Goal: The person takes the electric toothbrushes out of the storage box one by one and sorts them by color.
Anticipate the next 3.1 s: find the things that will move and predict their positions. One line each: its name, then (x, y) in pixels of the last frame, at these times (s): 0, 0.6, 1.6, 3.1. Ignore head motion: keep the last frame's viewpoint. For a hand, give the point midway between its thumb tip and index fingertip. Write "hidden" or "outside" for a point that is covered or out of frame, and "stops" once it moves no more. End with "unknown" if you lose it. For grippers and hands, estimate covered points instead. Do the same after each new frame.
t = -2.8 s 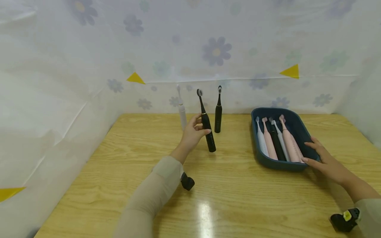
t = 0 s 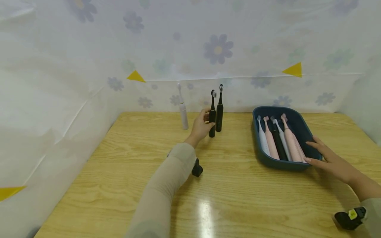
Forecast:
left hand: (215, 115) (210, 116) (225, 124) (272, 128)

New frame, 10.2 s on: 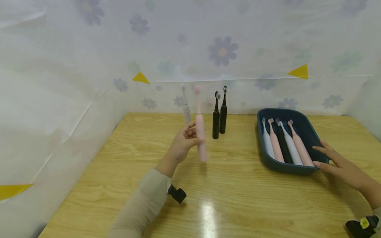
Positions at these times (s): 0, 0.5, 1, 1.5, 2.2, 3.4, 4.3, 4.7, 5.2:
pink electric toothbrush: (200, 126) (180, 125) (165, 121) (160, 117) (152, 116) stops
left hand: (203, 131) (183, 128) (167, 123) (162, 119) (155, 118) (155, 117) (163, 120) (187, 128) (213, 128)

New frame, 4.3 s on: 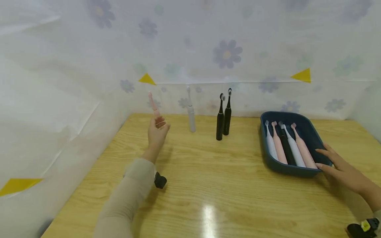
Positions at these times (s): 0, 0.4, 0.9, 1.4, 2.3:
left hand: (168, 120) (192, 128) (218, 129) (240, 130) (275, 135)

